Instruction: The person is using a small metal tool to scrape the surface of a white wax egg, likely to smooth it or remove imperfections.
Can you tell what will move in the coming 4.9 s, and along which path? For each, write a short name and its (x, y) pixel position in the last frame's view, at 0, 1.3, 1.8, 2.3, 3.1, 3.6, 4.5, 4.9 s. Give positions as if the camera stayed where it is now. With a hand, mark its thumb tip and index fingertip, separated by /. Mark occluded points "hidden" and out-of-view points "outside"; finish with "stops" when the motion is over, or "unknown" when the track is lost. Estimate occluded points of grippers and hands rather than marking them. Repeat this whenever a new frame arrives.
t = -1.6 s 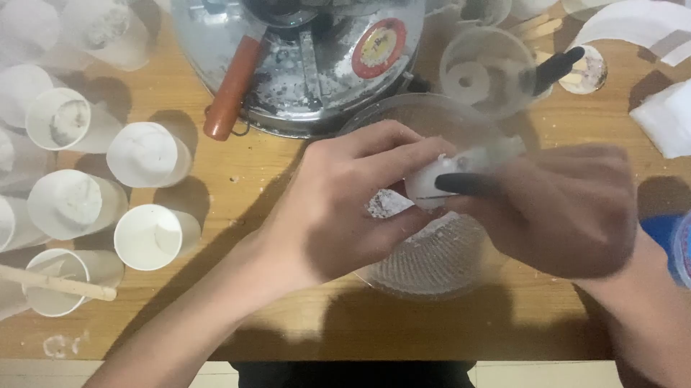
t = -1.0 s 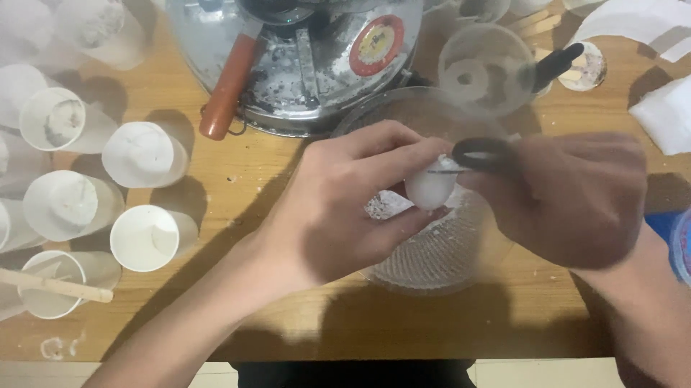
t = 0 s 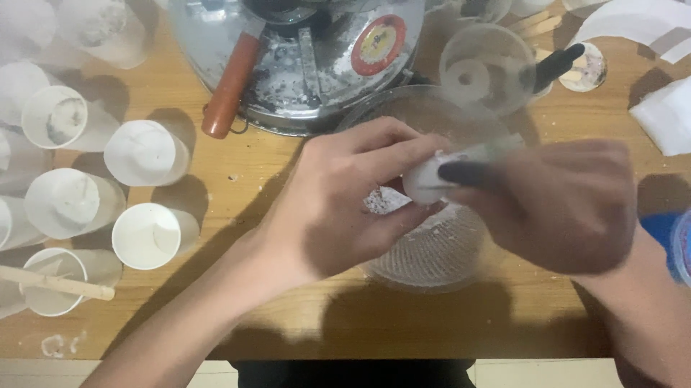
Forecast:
white wax egg: (425, 181) (433, 167) (440, 165) (434, 172) (430, 175) (422, 169) (424, 164) (428, 165)
black-handled scissors: (477, 177) (503, 158) (497, 175) (484, 179) (483, 177) (488, 158) (497, 152) (489, 168)
left hand: (443, 200)/(448, 152) (448, 200)/(450, 134) (454, 206)/(458, 142) (451, 209)/(460, 150) (457, 213)/(436, 167) (449, 203)/(425, 161) (443, 192)/(433, 137) (438, 193)/(436, 125)
right hand: (453, 181)/(477, 182) (470, 171)/(480, 152) (472, 177)/(479, 165) (460, 188)/(460, 173) (458, 182)/(478, 178) (467, 159)/(469, 155) (477, 155)/(479, 144) (461, 168)/(479, 157)

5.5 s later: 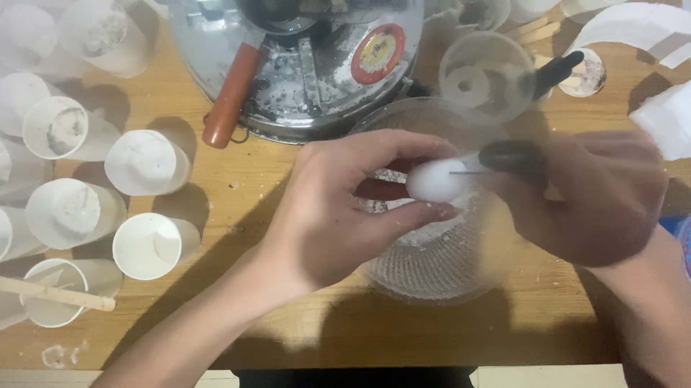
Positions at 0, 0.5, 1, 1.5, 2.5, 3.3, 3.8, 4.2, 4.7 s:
white wax egg: (436, 181) (434, 185) (434, 182) (430, 182) (425, 184) (439, 193) (436, 199) (428, 189) (433, 204)
black-handled scissors: (514, 162) (506, 166) (511, 149) (488, 179) (489, 181) (488, 193) (488, 169) (483, 179) (483, 185)
left hand: (452, 215)/(448, 156) (451, 215)/(446, 164) (446, 208)/(443, 164) (449, 206)/(442, 162) (459, 210)/(447, 166) (461, 233)/(464, 167) (453, 230)/(448, 168) (455, 219)/(453, 181) (457, 229)/(455, 187)
right hand: (475, 167)/(499, 149) (472, 172)/(486, 143) (479, 148)/(496, 136) (467, 179)/(478, 176) (465, 192)/(493, 194) (471, 204)/(478, 193) (466, 172)/(471, 166) (467, 184)/(471, 175) (460, 191)/(473, 188)

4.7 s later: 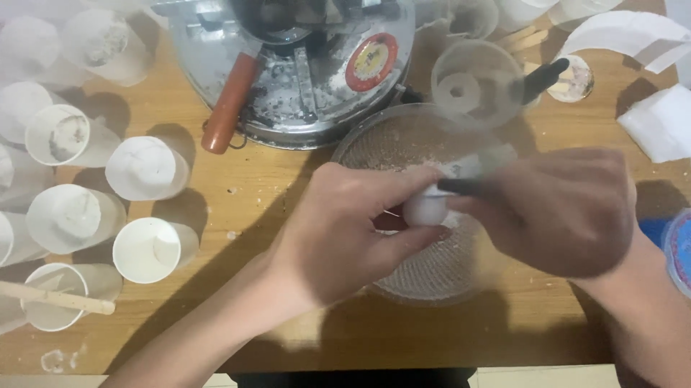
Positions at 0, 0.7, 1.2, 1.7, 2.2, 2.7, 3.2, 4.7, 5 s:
white wax egg: (425, 207) (424, 211) (429, 190) (445, 202) (450, 212) (446, 207) (447, 207) (449, 214) (450, 216)
black-handled scissors: (475, 189) (475, 190) (497, 232) (514, 207) (506, 194) (502, 202) (499, 200) (492, 199) (495, 196)
left hand: (449, 231)/(446, 190) (444, 225)/(442, 184) (435, 213)/(433, 172) (439, 219)/(462, 161) (446, 235)/(472, 176) (444, 231)/(458, 190) (436, 228)/(457, 183) (440, 237)/(458, 187) (442, 239)/(461, 197)
right hand: (452, 194)/(465, 191) (459, 186)/(474, 190) (475, 234)/(517, 220) (488, 196)/(481, 185) (490, 199)/(482, 184) (496, 222)/(481, 198) (493, 215)/(480, 197) (492, 218)/(499, 207) (498, 216)/(514, 207)

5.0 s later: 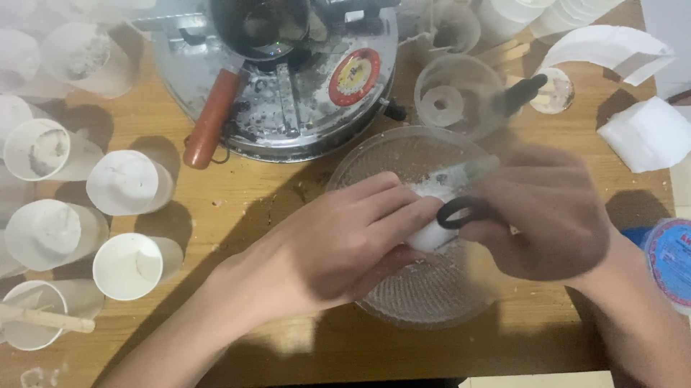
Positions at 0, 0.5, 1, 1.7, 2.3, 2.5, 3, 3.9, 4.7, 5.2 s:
white wax egg: (430, 232) (429, 233) (433, 240) (431, 229) (421, 201) (409, 203) (409, 222) (419, 237) (426, 241) (425, 244)
black-handled scissors: (473, 212) (469, 212) (471, 214) (477, 196) (559, 168) (529, 181) (466, 200) (459, 215) (468, 206) (467, 202)
left hand: (422, 254)/(440, 213) (423, 252)/(436, 215) (427, 262)/(443, 229) (419, 251)/(432, 207) (431, 229)/(428, 180) (425, 231)/(420, 182) (438, 255)/(404, 203) (457, 258)/(424, 219) (442, 257)/(432, 225) (441, 243)/(425, 225)
right hand: (475, 234)/(493, 221) (471, 236)/(489, 224) (466, 236)/(461, 223) (469, 220)/(472, 196) (569, 176)/(527, 189) (530, 194)/(503, 184) (471, 215)/(495, 226) (468, 237)/(486, 226) (468, 223)/(484, 206) (473, 216)/(471, 185)

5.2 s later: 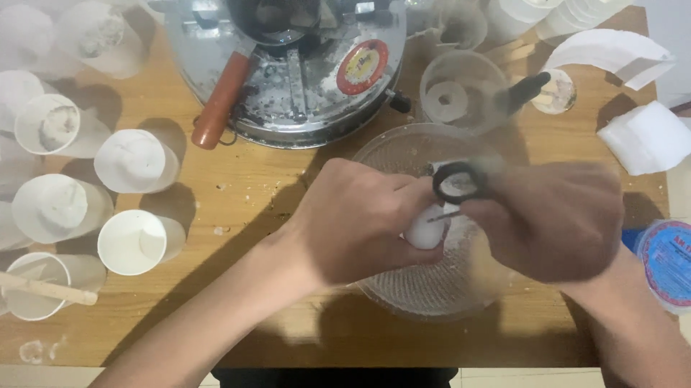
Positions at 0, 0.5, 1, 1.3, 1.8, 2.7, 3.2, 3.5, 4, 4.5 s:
black-handled scissors: (469, 189) (459, 198) (453, 214) (452, 215) (452, 218) (453, 220) (463, 207) (459, 219) (480, 203) (479, 213)
left hand: (442, 228)/(427, 209) (439, 217)/(425, 218) (444, 238)/(431, 214) (443, 225)/(432, 216) (448, 232)/(435, 212) (459, 234)/(441, 219) (452, 233)/(451, 206) (453, 239)/(434, 211) (466, 252)/(452, 192) (470, 269)/(435, 211)
right hand: (473, 201)/(473, 174) (456, 218)/(473, 192) (454, 231)/(467, 206) (456, 230)/(470, 209) (460, 233)/(482, 224) (458, 239)/(462, 207) (461, 222)/(466, 194) (446, 227)/(472, 212) (482, 217)/(482, 191) (480, 224)/(467, 199)

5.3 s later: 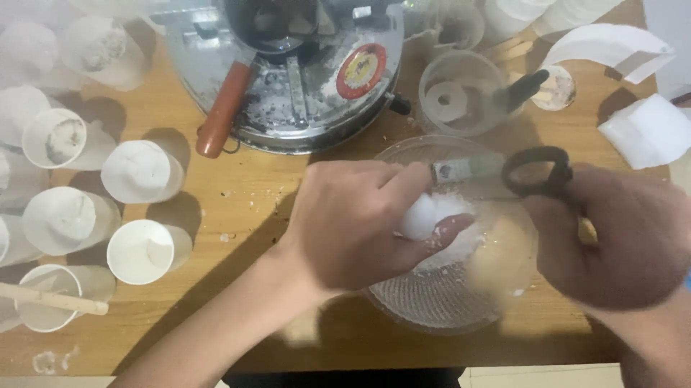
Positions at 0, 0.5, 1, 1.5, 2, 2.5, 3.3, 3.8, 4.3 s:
white wax egg: (419, 217) (412, 222) (409, 219) (409, 215) (406, 217) (406, 217) (417, 231) (421, 223) (435, 198)
black-handled scissors: (542, 183) (491, 247) (523, 226) (477, 255) (508, 237) (528, 216) (532, 205) (544, 184) (581, 142)
left hand: (467, 216)/(412, 208) (453, 205)/(388, 223) (476, 229)/(389, 220) (458, 219)/(379, 218) (475, 227)/(383, 234) (474, 224)/(389, 227) (466, 226)/(407, 216) (432, 228)/(415, 212) (469, 233)/(442, 181)
right hand: (538, 194)/(518, 182) (490, 261)/(510, 232) (518, 238)/(561, 229) (476, 263)/(495, 254) (513, 242)/(528, 242) (525, 226)/(551, 222) (478, 217)/(546, 211) (497, 214)/(538, 192) (553, 163)/(557, 145)

